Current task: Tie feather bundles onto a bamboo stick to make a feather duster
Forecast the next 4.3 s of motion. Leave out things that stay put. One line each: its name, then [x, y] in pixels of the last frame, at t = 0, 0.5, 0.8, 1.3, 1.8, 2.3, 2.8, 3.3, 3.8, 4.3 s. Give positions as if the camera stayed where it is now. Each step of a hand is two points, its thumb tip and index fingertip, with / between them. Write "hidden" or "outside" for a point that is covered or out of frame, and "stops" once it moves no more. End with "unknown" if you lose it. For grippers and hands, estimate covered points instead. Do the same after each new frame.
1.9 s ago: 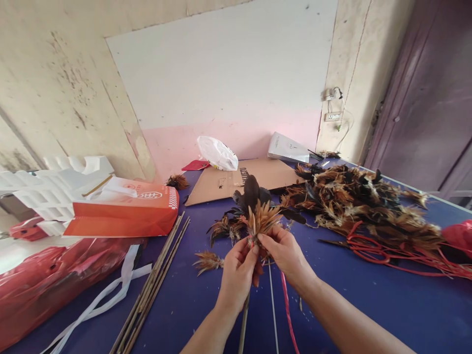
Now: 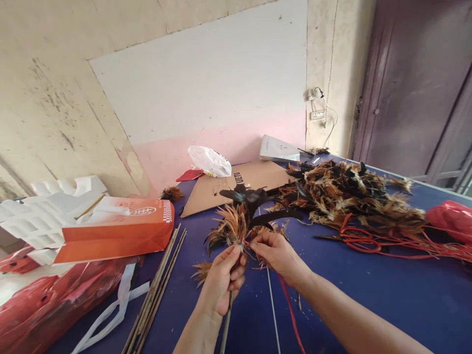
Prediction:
bamboo stick with black and brown feathers: [240, 236] [248, 242] [272, 345] [221, 261] [230, 269] [223, 267] [226, 269] [231, 271] stops
red binding string: [289, 305] [243, 270] [265, 311] [241, 293] [259, 288] [266, 325] stops
brown feather bundle: hidden hidden hidden hidden hidden [265, 246] [272, 250] [256, 264] [237, 274] [235, 272]
left hand: [242, 248]/[241, 257] [241, 255]/[243, 262] [235, 353]/outside [220, 282]/[220, 301] [229, 289]/[230, 296] [220, 289]/[223, 289] [222, 291]/[226, 289] [224, 292]/[229, 292] [227, 293]/[235, 289] [228, 293]/[234, 291]
right hand: [251, 242]/[254, 249] [249, 279]/[252, 295] [270, 285]/[271, 288] [252, 299]/[247, 316] [266, 280]/[267, 294] [267, 255]/[267, 259] [285, 255]/[277, 252] [266, 265]/[263, 257] [254, 298]/[236, 285] [256, 308]/[236, 287]

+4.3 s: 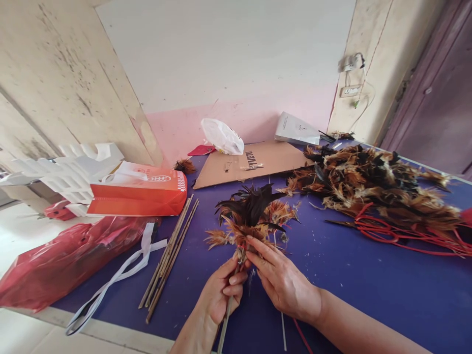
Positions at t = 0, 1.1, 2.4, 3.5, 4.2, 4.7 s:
bamboo stick with black and brown feathers: [243, 242] [250, 247] [255, 249] [249, 244] [261, 253] [240, 242]
red binding string: [301, 332] [301, 332] [301, 332] [304, 335] [262, 269] [317, 270]
brown feather bundle: [247, 240] [264, 248] [269, 252] hidden hidden hidden
left hand: [237, 257]/[244, 256] [245, 262]/[252, 264] [253, 266]/[259, 287] [254, 259]/[247, 277] [250, 268]/[255, 280] [238, 262]/[239, 274]
right hand: [265, 272]/[247, 253] [258, 259]/[255, 259] [262, 263]/[258, 257] [261, 265]/[261, 278] [275, 277]/[277, 293] [275, 286]/[275, 294]

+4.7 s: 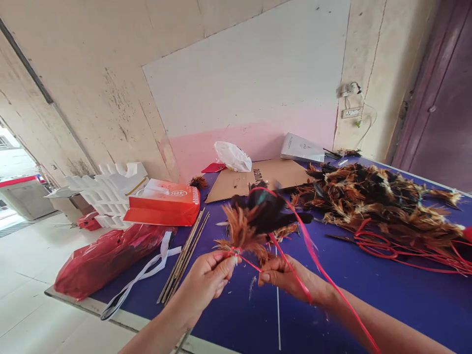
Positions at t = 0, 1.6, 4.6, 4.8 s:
bamboo stick with black and brown feathers: [240, 241] [268, 244] [227, 249] [225, 249]
red binding string: [299, 265] [253, 289] stops
left hand: [237, 255]/[238, 267] [265, 252]/[260, 266] [224, 262]/[226, 264] [222, 262]/[222, 267]

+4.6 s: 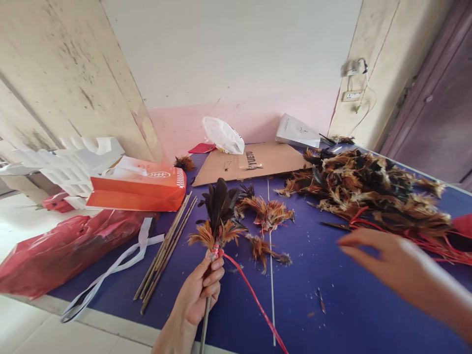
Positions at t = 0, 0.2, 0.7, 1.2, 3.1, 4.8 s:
bamboo stick with black and brown feathers: [217, 241] [215, 241] [219, 243] [225, 249] hidden [192, 240]
red binding string: [254, 297] [254, 297] [254, 297] [254, 297] [230, 274] [257, 284]
brown feather bundle: [261, 250] [258, 247] [259, 237] [230, 256] hidden hidden
left hand: [214, 255]/[216, 259] [211, 254]/[211, 261] [215, 254]/[219, 259] [225, 254]/[227, 268] unknown

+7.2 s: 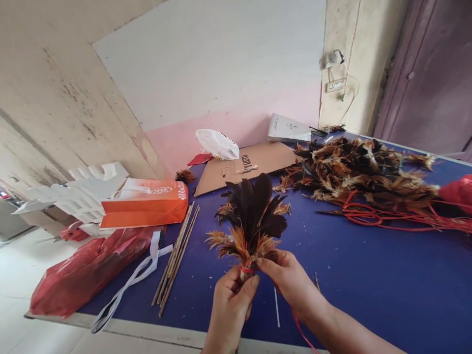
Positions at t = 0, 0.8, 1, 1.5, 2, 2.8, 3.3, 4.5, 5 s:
bamboo stick with black and brown feathers: [247, 254] [242, 252] [241, 252] [243, 250] [249, 251] [246, 248] [238, 244] [234, 213] [239, 213]
red binding string: [299, 327] [305, 335] [304, 340] [246, 278] [247, 276] [247, 280] [248, 271] [256, 257] [256, 257]
brown feather bundle: hidden hidden hidden hidden hidden hidden hidden [269, 209] [257, 210]
left hand: [257, 272]/[254, 279] [244, 270]/[246, 264] [244, 267]/[247, 271] [247, 265]/[250, 273] [245, 274]/[243, 250] [243, 263]/[249, 272] [238, 260]/[242, 259] [234, 225]/[238, 223] [240, 225]/[242, 224]
right hand: [255, 256]/[247, 260] [253, 267]/[251, 279] [256, 270]/[250, 284] [255, 280]/[255, 296] [257, 286]/[255, 300] [258, 289]/[253, 300] [258, 274]/[254, 284] [280, 211]/[284, 212] [256, 218]/[264, 215]

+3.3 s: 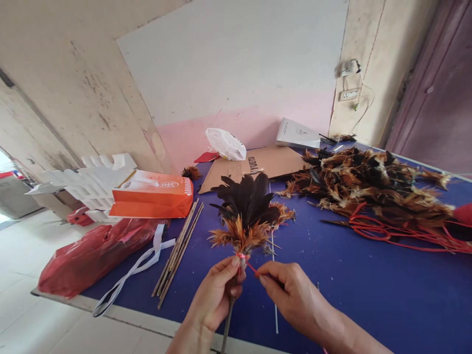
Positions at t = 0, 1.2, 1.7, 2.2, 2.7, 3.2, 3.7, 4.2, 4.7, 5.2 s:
bamboo stick with black and brown feathers: [243, 245] [240, 213] [244, 214] [245, 213] [249, 214] [250, 214] [252, 213] [239, 214] stops
red binding string: [254, 271] [265, 258] stops
brown feather bundle: hidden [274, 213] [263, 213] [256, 211] [259, 213] [260, 213] [261, 213] [245, 209] stops
left hand: [241, 260]/[245, 259] [238, 225]/[242, 223] [244, 226]/[247, 225] [248, 225]/[251, 225] [251, 225]/[256, 232] [254, 230]/[258, 230] [258, 233]/[259, 228] [242, 226]/[245, 230] [239, 226]/[242, 229] [238, 226]/[239, 222]
right hand: [261, 276]/[256, 286] [285, 216]/[289, 217] [263, 220]/[270, 218] [250, 224]/[255, 228] [250, 225]/[254, 232] [251, 225]/[250, 225] [251, 228]/[249, 226] [266, 220]/[264, 223] [268, 219]/[274, 225] [285, 215]/[286, 214]

